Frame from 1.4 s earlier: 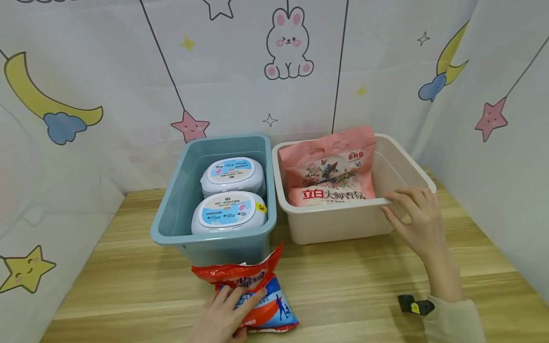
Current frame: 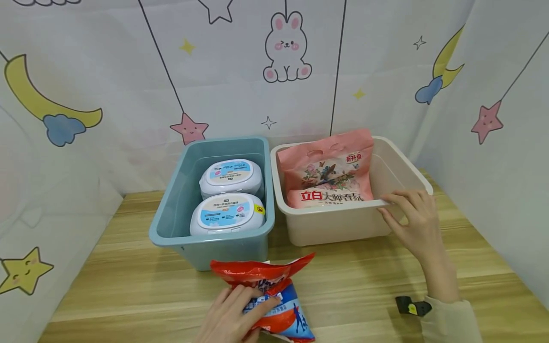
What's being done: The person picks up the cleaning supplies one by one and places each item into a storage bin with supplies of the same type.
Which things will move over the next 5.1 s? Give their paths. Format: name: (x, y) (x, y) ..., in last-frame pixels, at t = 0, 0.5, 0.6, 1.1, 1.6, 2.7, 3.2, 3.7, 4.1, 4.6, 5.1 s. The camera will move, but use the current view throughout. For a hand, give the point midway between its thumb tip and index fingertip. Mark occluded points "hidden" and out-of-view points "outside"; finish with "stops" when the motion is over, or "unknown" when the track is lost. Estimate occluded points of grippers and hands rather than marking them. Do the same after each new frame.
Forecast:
red and blue OMO detergent bag: (269, 296) (274, 293) (276, 292) (281, 288) (287, 283) (303, 264) (313, 250) (313, 238) (314, 228) (319, 213) (326, 195)
left hand: (269, 311) (274, 308) (276, 308) (282, 305) (291, 303) (306, 284) (313, 270) (309, 257) (309, 250) (308, 234) (314, 214)

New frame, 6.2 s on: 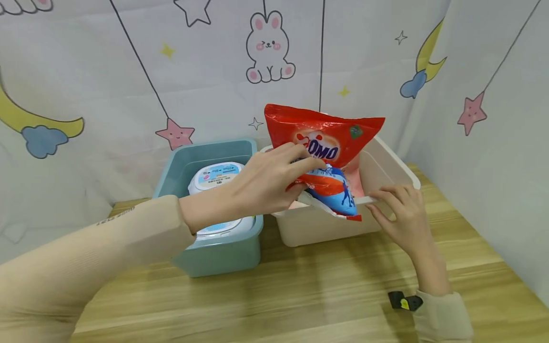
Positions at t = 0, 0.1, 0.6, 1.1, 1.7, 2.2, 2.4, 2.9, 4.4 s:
red and blue OMO detergent bag: (320, 162) (320, 160) (319, 158) (316, 161) (314, 162) (311, 166) (312, 169) (309, 175) (306, 181)
left hand: (309, 175) (310, 173) (315, 170) (314, 173) (314, 170) (313, 171) (313, 174) (312, 184) (308, 194)

